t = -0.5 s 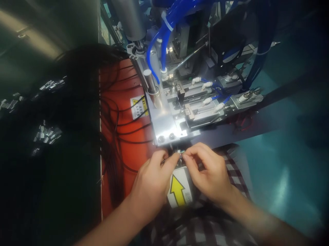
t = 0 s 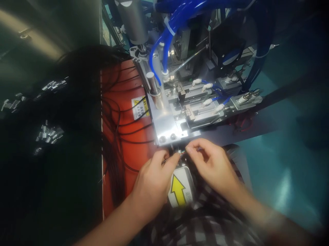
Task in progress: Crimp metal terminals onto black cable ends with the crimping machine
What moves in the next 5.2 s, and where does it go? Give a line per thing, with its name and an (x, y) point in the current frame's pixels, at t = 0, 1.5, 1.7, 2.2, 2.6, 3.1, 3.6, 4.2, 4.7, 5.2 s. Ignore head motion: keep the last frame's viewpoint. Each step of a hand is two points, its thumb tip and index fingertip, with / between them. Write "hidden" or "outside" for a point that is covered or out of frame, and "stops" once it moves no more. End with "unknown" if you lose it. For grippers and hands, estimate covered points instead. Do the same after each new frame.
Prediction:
black cable with stripped end: (131, 168) (128, 165) (127, 166) (128, 165) (127, 164) (123, 162) (119, 158) (118, 160) (119, 154) hidden
left hand: (168, 165)/(179, 155) (166, 165)/(177, 154) (165, 164)/(177, 157) (161, 164)/(173, 156) (163, 165)/(173, 157) (160, 163)/(170, 158) (145, 168)/(155, 164) (130, 175)/(143, 167) (130, 172)/(145, 164) (141, 176)/(156, 161)

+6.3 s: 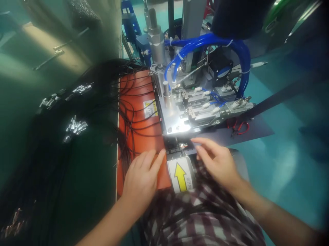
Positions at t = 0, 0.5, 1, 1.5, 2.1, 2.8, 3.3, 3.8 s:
left hand: (151, 165)/(162, 152) (152, 165)/(159, 152) (152, 165)/(159, 152) (151, 165)/(158, 152) (151, 166)/(159, 154) (151, 165)/(158, 153) (151, 166)/(159, 154) (147, 148)/(154, 138)
right hand: (196, 147)/(189, 144) (188, 141)/(186, 148) (187, 140)/(191, 152) (189, 140)/(190, 151) (206, 163)/(208, 174) (185, 143)/(192, 152) (209, 154)/(209, 167) (207, 175)/(212, 185)

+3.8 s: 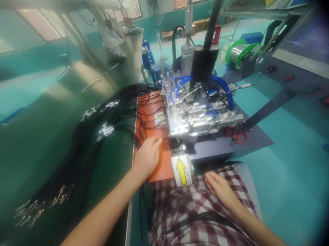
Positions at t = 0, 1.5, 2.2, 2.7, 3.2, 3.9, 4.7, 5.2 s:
black cable with stripped end: hidden hidden hidden hidden hidden hidden (157, 172) (151, 187)
left hand: (156, 147)/(162, 140) (152, 143)/(157, 131) (151, 141)/(158, 132) (151, 141)/(158, 132) (147, 140)/(155, 135) (149, 158)/(150, 160) (142, 158)/(137, 163) outside
right hand: (204, 173)/(210, 185) (163, 223)/(161, 215) (173, 217)/(166, 212) (167, 215)/(169, 223) (171, 206)/(177, 223) (149, 236)/(154, 236) (157, 219)/(159, 224) (158, 217)/(157, 221)

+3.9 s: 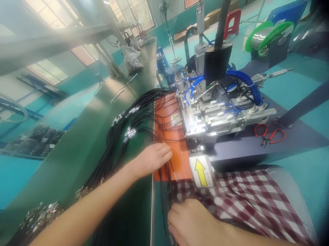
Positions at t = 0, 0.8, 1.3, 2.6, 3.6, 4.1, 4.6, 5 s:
black cable with stripped end: hidden (176, 170) (170, 184) (165, 151) (174, 149) (174, 144) stops
left hand: (167, 156)/(168, 159) (161, 156)/(157, 161) outside/(168, 244) (185, 163)/(189, 156) (203, 155)/(205, 159) (204, 160)/(201, 165) (204, 154)/(201, 156) (203, 153)/(200, 156)
right hand: (171, 229)/(176, 230) (178, 215)/(180, 220) (179, 213)/(178, 217) unknown

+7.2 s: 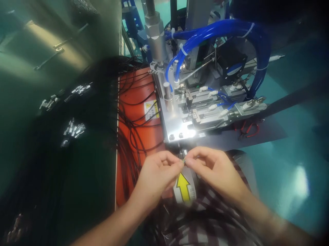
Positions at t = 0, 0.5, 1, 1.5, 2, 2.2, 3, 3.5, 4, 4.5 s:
left hand: (188, 162)/(179, 169) (186, 161)/(181, 169) (182, 161)/(180, 171) (185, 165)/(180, 174) (189, 170)/(183, 176) (194, 183)/(186, 186) (191, 170)/(181, 174) (192, 171)/(182, 176) (193, 170)/(183, 176) (190, 170)/(185, 174)
right hand: (186, 159)/(185, 164) (185, 159)/(187, 165) (184, 161)/(186, 165) (184, 164)/(187, 168) (187, 168)/(190, 173) (189, 178)/(192, 181) (193, 170)/(191, 168) (193, 166)/(193, 169) (198, 172)/(194, 178) (192, 168)/(195, 175)

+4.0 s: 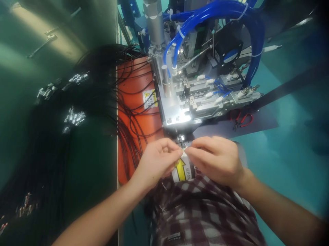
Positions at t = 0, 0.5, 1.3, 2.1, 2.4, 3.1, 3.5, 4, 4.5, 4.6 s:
left hand: (187, 149)/(179, 155) (185, 150)/(180, 154) (185, 150)/(179, 156) (185, 150)/(179, 157) (188, 148)/(184, 154) (188, 146)/(187, 149) (177, 144)/(184, 143) (172, 143)/(182, 138) stops
right hand: (192, 152)/(188, 158) (187, 148)/(189, 155) (186, 147)/(187, 154) (184, 147)/(184, 152) (187, 144)/(189, 151) (188, 139)/(191, 147) (186, 135)/(190, 144) (185, 133)/(189, 140) stops

